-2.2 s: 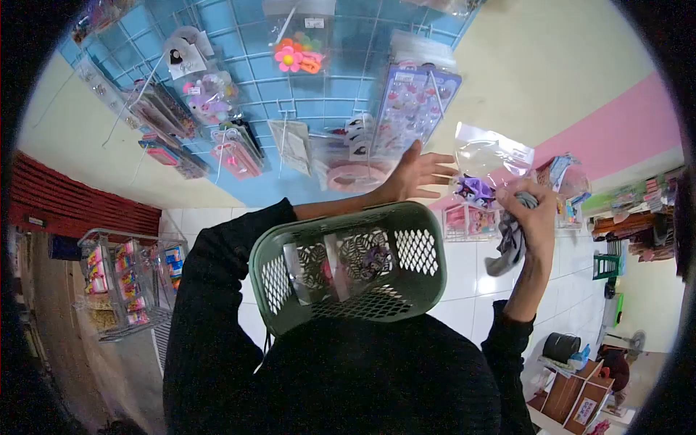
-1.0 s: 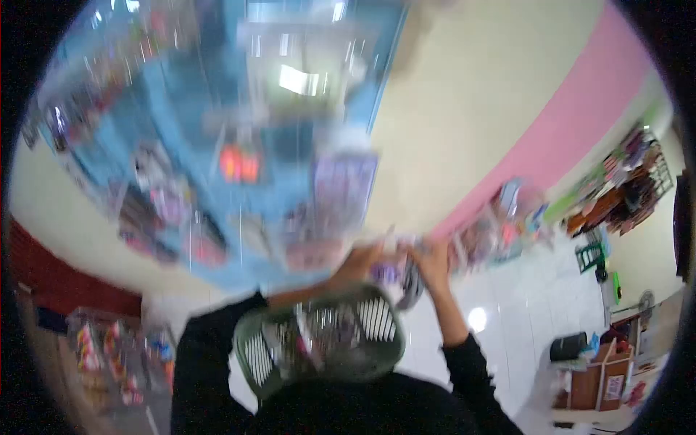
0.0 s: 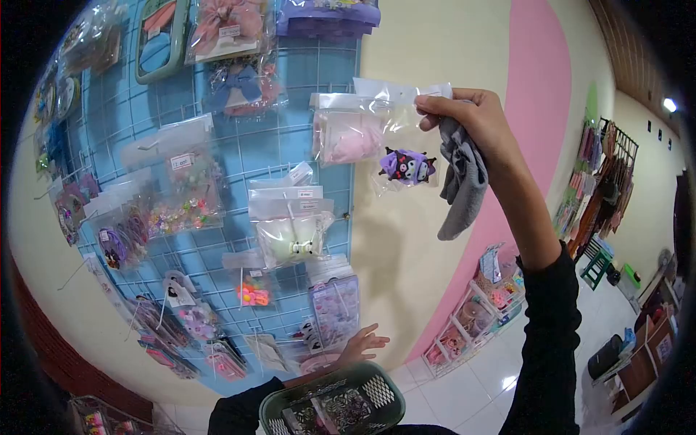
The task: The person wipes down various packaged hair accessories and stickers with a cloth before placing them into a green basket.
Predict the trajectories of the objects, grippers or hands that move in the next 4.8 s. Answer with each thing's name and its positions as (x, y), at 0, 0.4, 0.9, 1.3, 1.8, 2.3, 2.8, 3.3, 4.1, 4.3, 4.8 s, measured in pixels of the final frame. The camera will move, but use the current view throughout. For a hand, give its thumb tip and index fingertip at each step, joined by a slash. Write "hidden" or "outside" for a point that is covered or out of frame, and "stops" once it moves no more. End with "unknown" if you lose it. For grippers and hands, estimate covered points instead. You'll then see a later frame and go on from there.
green plastic basket: (332, 405) (333, 405) (331, 420) (336, 425) (330, 420) (339, 421) (333, 416) (332, 407) (334, 416) (335, 422) outside
grey cloth: (463, 176) (453, 176) (417, 242) (376, 376) (438, 336) (376, 336) (431, 342) (476, 187) (443, 186) (426, 304) (370, 385)
clear packet of purple character clips: (405, 139) (397, 145) (356, 149) stops
clear packet of purple character clips: (341, 410) (342, 408) (336, 414) (351, 386) (375, 333) (414, 331) (400, 319) (405, 133) (381, 141) (375, 146) (375, 146)
clear packet of pink clips: (307, 419) (305, 417) (311, 432) (320, 433) (319, 428) (324, 428) (319, 429) (319, 421) (321, 426) (322, 432) outside
left hand: (372, 336)/(378, 325) (374, 335)/(379, 325) (364, 345)/(367, 331) (376, 344)/(379, 333) (344, 329)/(377, 329) (389, 348)/(387, 336) (371, 336)/(373, 326) (372, 335)/(377, 326) (375, 341)/(379, 326) (368, 343)/(371, 326) (374, 353)/(379, 338)
right hand: (426, 102)/(427, 110) (412, 105)/(414, 112) (393, 194)/(392, 170) (329, 416)/(313, 414) (409, 318)/(413, 315) (366, 329)/(370, 323) (418, 309)/(417, 312) (444, 109)/(437, 120) (419, 124)/(415, 120) (394, 280)/(392, 249) outside/(313, 430)

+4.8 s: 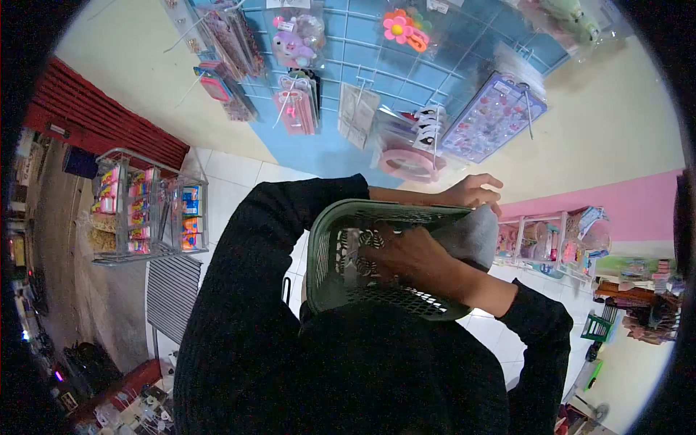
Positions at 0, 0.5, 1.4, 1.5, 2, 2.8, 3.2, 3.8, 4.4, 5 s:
green plastic basket: (381, 263) (397, 273) (422, 284) (420, 283) (418, 276) (420, 259) (411, 242) (371, 210) (336, 244) (333, 246)
grey cloth: (472, 236) (490, 275) (527, 289) (540, 293) hidden hidden hidden hidden (494, 335) (468, 221)
clear packet of pink clips: (364, 258) (424, 270) (520, 250) (530, 246) hidden hidden hidden hidden hidden hidden
clear packet of pearl stickers: hidden hidden hidden hidden hidden hidden hidden hidden (516, 229) (492, 215)
left hand: (493, 201)/(502, 189) (501, 212)/(508, 203) (520, 261)/(527, 242) (522, 251)/(528, 227) (522, 216)/(520, 219) (513, 216)/(514, 215) (499, 211)/(501, 210) (468, 191)/(480, 193) (472, 192)/(486, 206) (460, 215)/(476, 198)
right hand: (389, 271)/(369, 247) (469, 270)/(468, 252) (543, 255)/(537, 246) (557, 254)/(556, 248) unknown

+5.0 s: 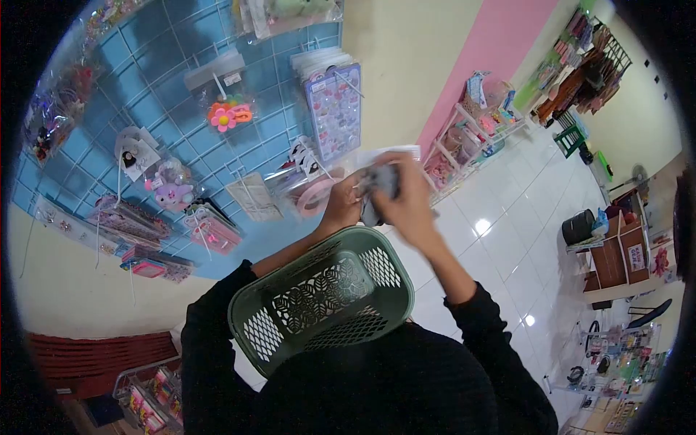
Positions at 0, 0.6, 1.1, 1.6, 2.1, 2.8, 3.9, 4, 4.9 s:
green plastic basket: (321, 296) (306, 295) (309, 291) (306, 302) (304, 295) (323, 243) (361, 262) (374, 264) (402, 261)
grey cloth: (380, 190) (418, 220) (457, 238) (401, 231) (389, 233) hidden (645, 107) (555, 160) (436, 164)
clear packet of pearl stickers: (394, 169) (368, 178) (420, 183) (301, 324) (301, 306) hidden hidden hidden hidden
clear packet of bead stickers: hidden (344, 154) (358, 169) (358, 176) (305, 288) hidden (360, 268) (371, 268) (395, 261)
purple pouch with orange accessory: hidden hidden hidden hidden hidden hidden hidden (485, 103) (426, 155)
left hand: (375, 191)/(374, 170) (351, 191)/(346, 167) (345, 175)/(353, 170) (341, 181)/(349, 176) (344, 174)/(348, 183) (341, 188)/(349, 179) (384, 144)/(398, 139) (388, 143)/(411, 136) (429, 185)/(426, 154)
right hand: (396, 185)/(400, 159) (406, 175)/(409, 173) (444, 196)/(446, 194) (378, 194)/(385, 191) (352, 228)/(349, 191) unknown

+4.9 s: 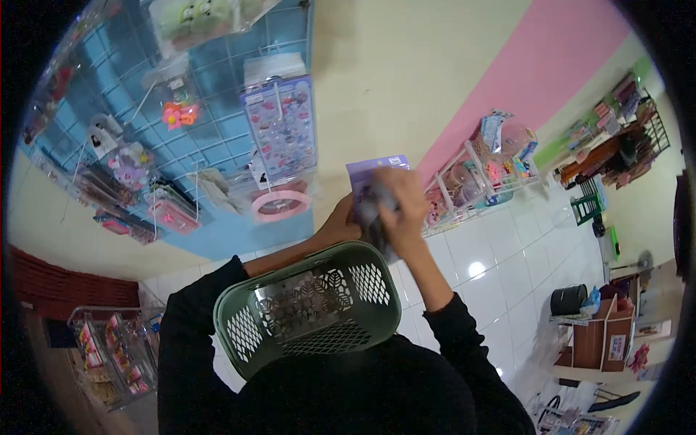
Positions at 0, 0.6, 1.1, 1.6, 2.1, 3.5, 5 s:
green plastic basket: (307, 306) (304, 307) (311, 309) (306, 316) (306, 290) (307, 310) (293, 288)
grey cloth: (375, 211) (417, 249) (402, 257) (417, 270) (418, 281) (468, 256) hidden
purple pouch with orange accessory: (378, 196) (375, 198) (383, 202) (397, 221) (304, 323) (319, 315) hidden
purple pouch with orange accessory: hidden hidden hidden hidden hidden (407, 188) (268, 332)
left hand: (367, 232)/(377, 194) (378, 217)/(377, 187) (385, 209)/(383, 194) (389, 217)/(392, 199) (372, 201)/(383, 202) (398, 213)/(404, 190) (349, 216)/(364, 198)
right hand: (377, 198)/(373, 180) (416, 222)/(426, 207) (395, 253)/(397, 236) (403, 238)/(407, 230) (331, 331)/(314, 324) (439, 215)/(445, 207) unknown

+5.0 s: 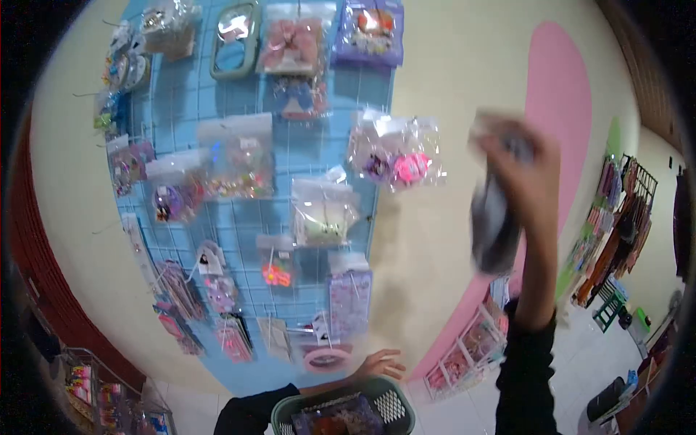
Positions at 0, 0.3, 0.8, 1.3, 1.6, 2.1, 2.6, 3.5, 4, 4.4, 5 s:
green plastic basket: (343, 411) (332, 400) (325, 398) (348, 416) (352, 420) (359, 423) (355, 422) (330, 386) (320, 384) (314, 400) (314, 411)
grey cloth: (496, 212) (426, 98) (560, 69) (470, 401) (461, 407) (427, 374) (475, 375) (415, 88) (460, 58) (550, 280) (393, 352)
purple pouch with orange accessory: (337, 420) (324, 410) (312, 404) (347, 415) (357, 417) (365, 419) (351, 421) hidden hidden hidden hidden
purple pouch with orange accessory: (370, 33) (367, 29) outside (442, 385) (436, 354) (450, 352) (448, 337) (331, 393) (318, 390) (309, 399) (315, 408)
purple pouch with orange accessory: hidden hidden (347, 22) hidden hidden hidden hidden (362, 30) (382, 4) (438, 161) (389, 339)
left hand: (391, 363)/(400, 353) (385, 359)/(394, 351) (377, 355)/(390, 346) (398, 349)/(433, 346) (418, 358)/(429, 355) (424, 376)/(431, 354) (411, 350)/(415, 345) (378, 353)/(387, 350) (369, 351)/(380, 350) (364, 331)/(383, 334) (387, 363)/(391, 344)
right hand: (479, 139)/(484, 127) (391, 50)/(403, 59) outside (462, 370)/(459, 368) (453, 377)/(453, 378) (422, 331)/(433, 330) (469, 354)/(471, 352) (375, 42)/(399, 54) outside/(432, 8) (539, 216)/(537, 201) (395, 339)/(400, 328)

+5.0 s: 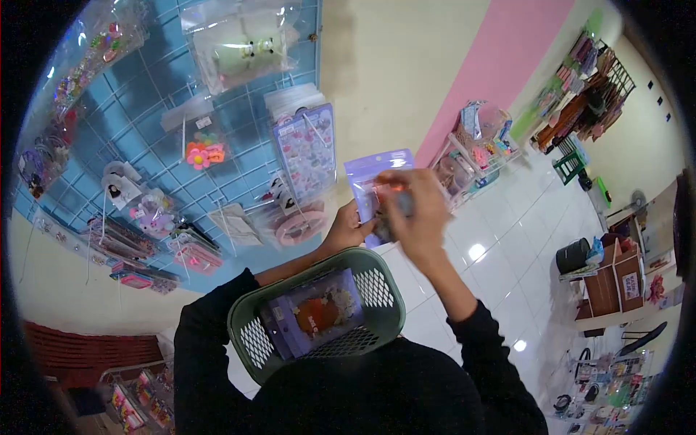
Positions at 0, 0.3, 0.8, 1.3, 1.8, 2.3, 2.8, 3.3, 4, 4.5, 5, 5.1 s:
green plastic basket: (315, 310) (306, 318) (313, 314) (304, 276) (302, 267) (311, 286) (357, 305) (363, 318) (373, 309) (377, 304) (369, 306) (370, 308)
grey cloth: (394, 212) (417, 199) (396, 288) hidden hidden hidden (470, 236) (417, 220) (446, 217) (424, 218) stops
purple pouch with orange accessory: (381, 192) (366, 196) (304, 318) (308, 285) (307, 275) (316, 293) (363, 307) (369, 316) (377, 308) (383, 304) (376, 307) (376, 308)
purple pouch with orange accessory: hidden hidden hidden hidden hidden hidden (419, 214) (404, 207) (426, 190) (422, 196) (403, 203) (405, 205)
left hand: (379, 221)/(378, 195) (359, 224)/(360, 198) (339, 215)/(348, 200) (345, 225)/(356, 205) (340, 212)/(352, 202) (344, 193)/(363, 192) (422, 217)/(420, 205) (418, 229)/(413, 209) (428, 206)/(420, 198) (420, 220)/(423, 201) (418, 223)/(412, 199) (415, 223)/(413, 198)
right hand: (391, 192)/(396, 176) (411, 158)/(418, 152) (353, 281)/(353, 276) unknown

